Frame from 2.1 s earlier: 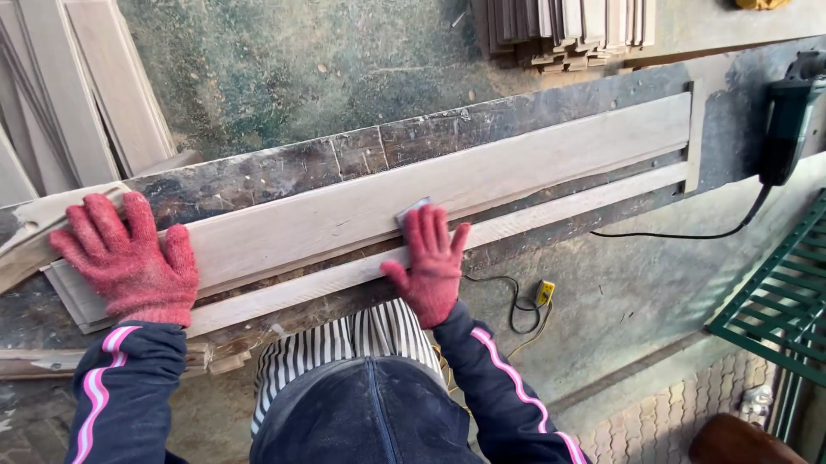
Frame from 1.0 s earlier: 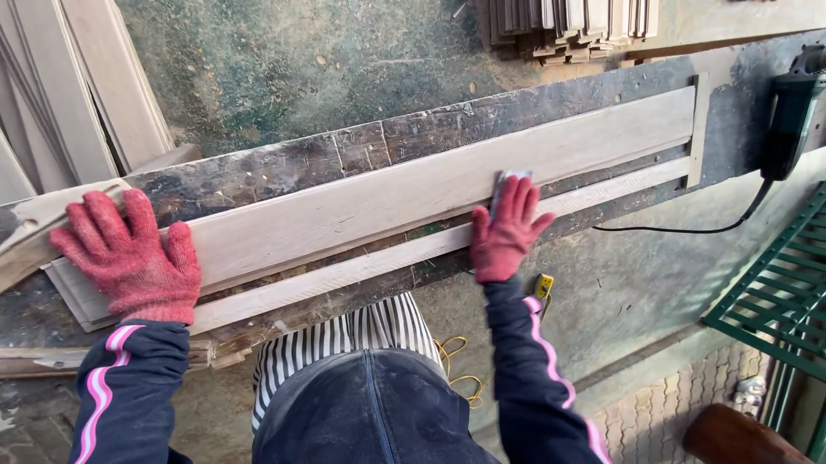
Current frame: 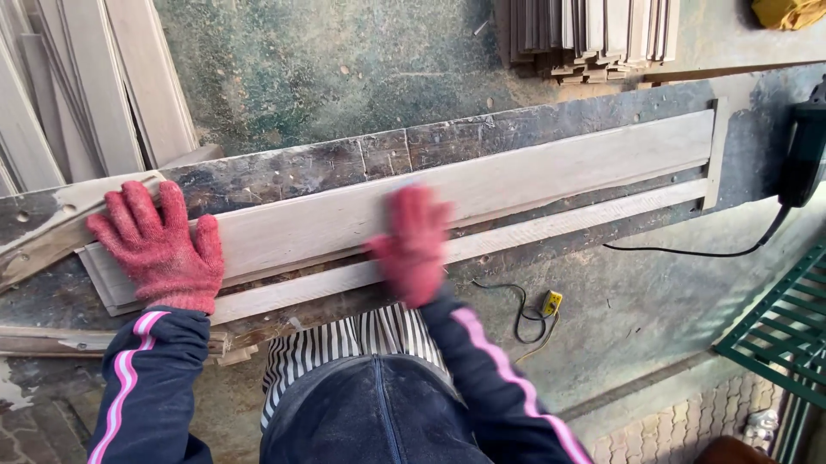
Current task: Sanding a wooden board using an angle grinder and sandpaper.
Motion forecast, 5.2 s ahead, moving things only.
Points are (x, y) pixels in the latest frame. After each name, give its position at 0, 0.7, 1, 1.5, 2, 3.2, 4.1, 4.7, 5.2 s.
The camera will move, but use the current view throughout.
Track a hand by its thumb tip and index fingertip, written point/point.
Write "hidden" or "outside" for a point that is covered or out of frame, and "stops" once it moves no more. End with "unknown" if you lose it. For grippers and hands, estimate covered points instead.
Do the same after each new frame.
long wide pale wooden board: (394, 206) (399, 205) (401, 207) (416, 211) (441, 203) (336, 331) (348, 307) (361, 272) (347, 265)
small grey sandpaper piece: (405, 201) (318, 222) (571, 154) (444, 194) (186, 255) (43, 327) (78, 333) (344, 246) (375, 258)
left hand: (211, 217)/(168, 183) (208, 218)/(164, 184) (208, 214)/(166, 177) (225, 211)/(182, 176) (160, 247)/(139, 229) outside/(28, 243) outside/(20, 226) outside/(35, 215) outside/(18, 208)
right hand: (364, 236)/(389, 194) (301, 274)/(308, 216) (548, 164)/(575, 143) (430, 222)/(431, 195) (184, 304)/(157, 255) (5, 428)/outside (45, 440)/(58, 306) (300, 274)/(322, 217) (321, 290)/(387, 224)

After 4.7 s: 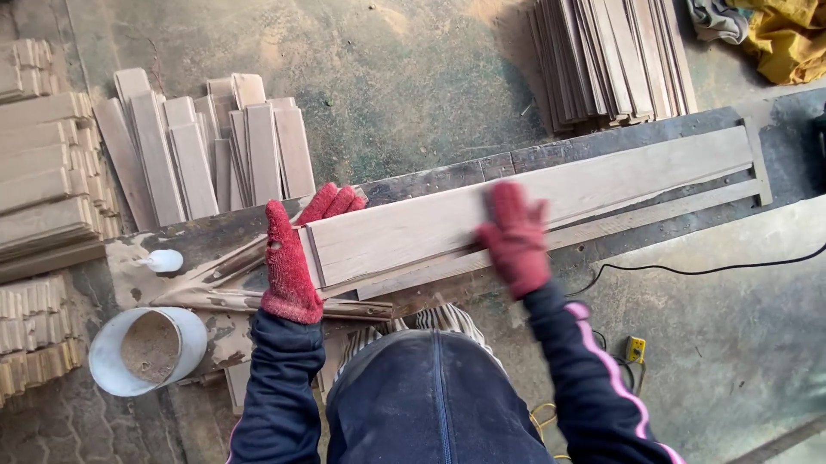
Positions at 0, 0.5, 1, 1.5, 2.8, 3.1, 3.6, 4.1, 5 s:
small grey sandpaper piece: (503, 202) (526, 207) (439, 234) (381, 231) (325, 248) (329, 253) (328, 256) (327, 293) (354, 287)
left hand: (266, 209)/(328, 190) (259, 202)/(326, 182) (255, 198)/(324, 173) (253, 203)/(322, 177) (270, 212)/(344, 182) (270, 212)/(344, 182) (262, 212)/(341, 178) (258, 220)/(334, 177) (261, 222)/(340, 183)
right hand: (471, 229)/(486, 185) (493, 230)/(527, 188) (412, 282)/(434, 218) (359, 295)/(365, 220) (301, 311)/(318, 220) (306, 329)/(317, 235) (307, 335)/(320, 238) (317, 385)/(317, 283) (352, 379)/(345, 285)

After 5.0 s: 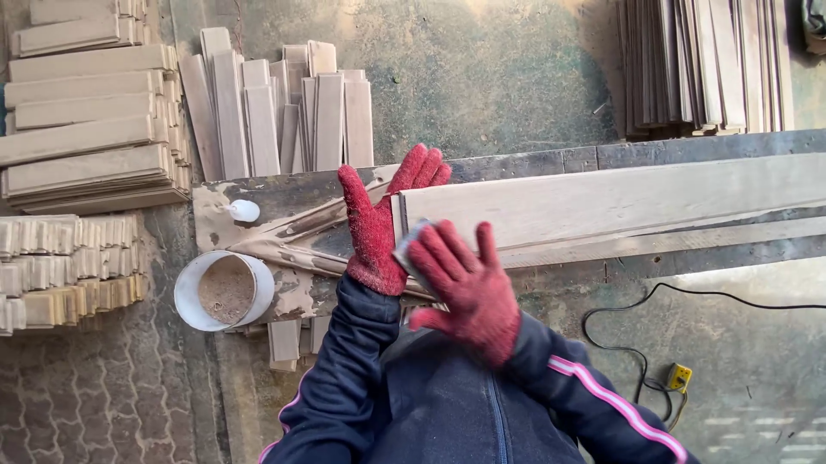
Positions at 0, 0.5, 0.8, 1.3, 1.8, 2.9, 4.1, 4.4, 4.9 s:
long wide pale wooden board: (607, 204) (612, 212) (611, 209) (611, 209) (611, 209) (629, 199) (600, 209) (609, 203) (626, 199)
small grey sandpaper piece: (418, 250) (408, 250) (400, 242) (407, 198) (473, 205) (569, 186) (511, 229) (514, 234) (592, 227)
left hand: (336, 172)/(417, 147) (341, 170)/(416, 148) (337, 168)/(415, 143) (339, 175)/(418, 150) (333, 177)/(407, 150) (326, 178)/(395, 155) (381, 175)/(406, 154) (369, 178)/(393, 156) (369, 175)/(396, 156)
right hand: (403, 338)/(409, 247) (386, 335)/(397, 242) (383, 329)/(388, 232) (382, 266)/(400, 175) (438, 254)/(455, 191) (541, 208)/(566, 169) (462, 277)/(491, 215) (477, 283)/(509, 222) (552, 247)/(589, 209)

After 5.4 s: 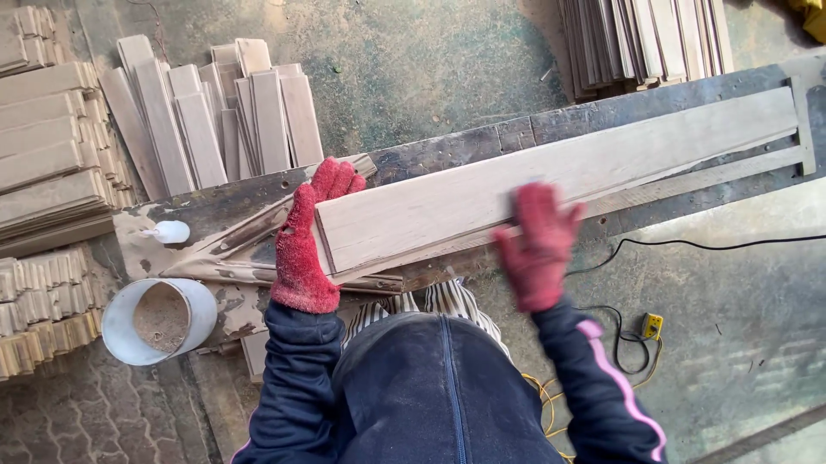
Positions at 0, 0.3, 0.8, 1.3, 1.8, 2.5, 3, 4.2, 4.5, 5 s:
long wide pale wooden board: (558, 178) (559, 169) (559, 174) (562, 179) (541, 188) (540, 183) (554, 180) (578, 175) (561, 176) (547, 178)
small grey sandpaper piece: (529, 204) (563, 186) (581, 179) (485, 206) (379, 267) (341, 254) (327, 232) (349, 232) (569, 159) (468, 186)
left hand: (298, 191)/(327, 165) (295, 190)/(325, 164) (298, 185)/(330, 162) (306, 189)/(332, 165) (289, 193)/(335, 164) (285, 194)/(337, 166) (283, 221)/(348, 187) (268, 221)/(336, 185) (256, 224)/(321, 189) (252, 222)/(320, 187)
right hand: (485, 235)/(511, 186) (533, 206)/(561, 171) (563, 197)/(578, 169) (458, 246)/(480, 196) (366, 350)/(363, 265) (328, 353)/(323, 251) (303, 333)/(302, 234) (308, 316)/(323, 224) (537, 168)/(567, 140) (433, 217)/(451, 165)

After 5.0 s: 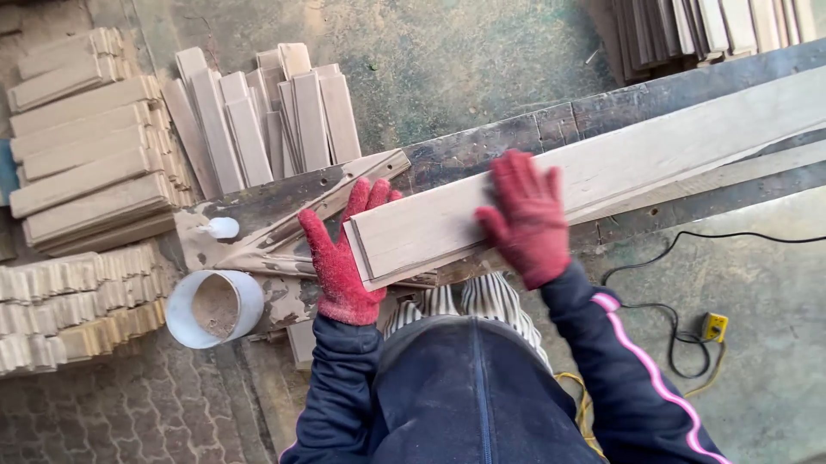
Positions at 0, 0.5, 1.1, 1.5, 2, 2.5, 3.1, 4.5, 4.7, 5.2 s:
long wide pale wooden board: (594, 171) (592, 169) (603, 173) (589, 176) (588, 183) (619, 169) (667, 171) (617, 170) stops
small grey sandpaper piece: (508, 180) (543, 171) (630, 169) (577, 201) (530, 215) (381, 218) (648, 163) (567, 208) (482, 240) (490, 230)
left hand: (301, 217)/(362, 184) (297, 217)/(359, 182) (304, 214)/(364, 182) (301, 211)/(368, 175) (306, 215)/(371, 181) (308, 213)/(370, 176) (322, 298)/(430, 168) (370, 243)/(360, 239) (372, 250)/(366, 244) (410, 253)/(372, 230)
right hand: (472, 212)/(491, 160) (494, 199)/(530, 148) (598, 170)/(632, 142) (523, 242)/(568, 181) (484, 265)/(515, 198) (351, 323)/(357, 217) (634, 192)/(647, 147) (560, 230)/(563, 211) (472, 262)/(482, 240) (489, 263)/(494, 234)

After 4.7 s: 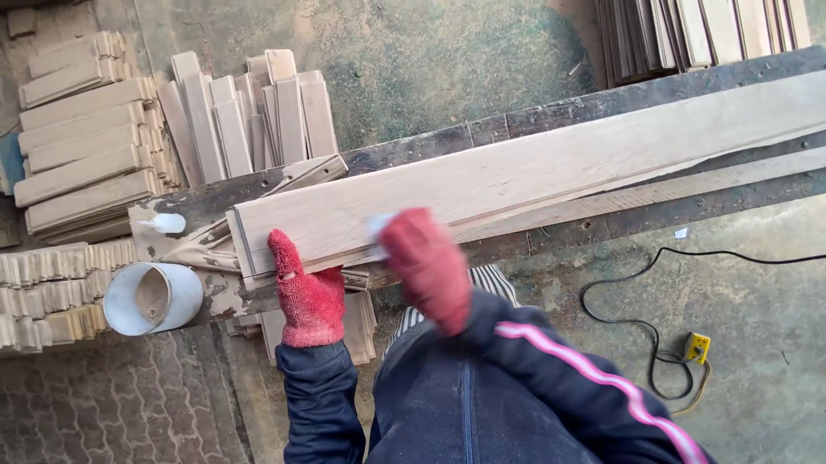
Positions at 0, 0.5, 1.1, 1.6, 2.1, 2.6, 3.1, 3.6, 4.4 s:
long wide pale wooden board: (536, 171) (531, 172) (534, 171) (512, 176) (521, 182) (514, 180) (521, 188) (526, 194) (513, 199)
small grey sandpaper piece: (386, 232) (397, 223) (408, 219) (368, 227) (570, 173) (555, 178) (571, 161) (427, 188) (304, 217)
left hand: (277, 237)/(286, 233) (320, 243)/(285, 219) (285, 224)/(297, 213) (320, 224)/(295, 221) (260, 234)/(273, 231) (254, 238)/(266, 232) (282, 267)/(273, 258) (325, 282)/(290, 257) (344, 293)/(334, 269)
right hand: (377, 254)/(383, 231) (398, 256)/(397, 226) (402, 244)/(401, 219) (371, 254)/(363, 232) (556, 186)/(555, 186) (519, 221)/(538, 183) (548, 188)/(556, 159) (412, 230)/(403, 195) (336, 268)/(312, 228)

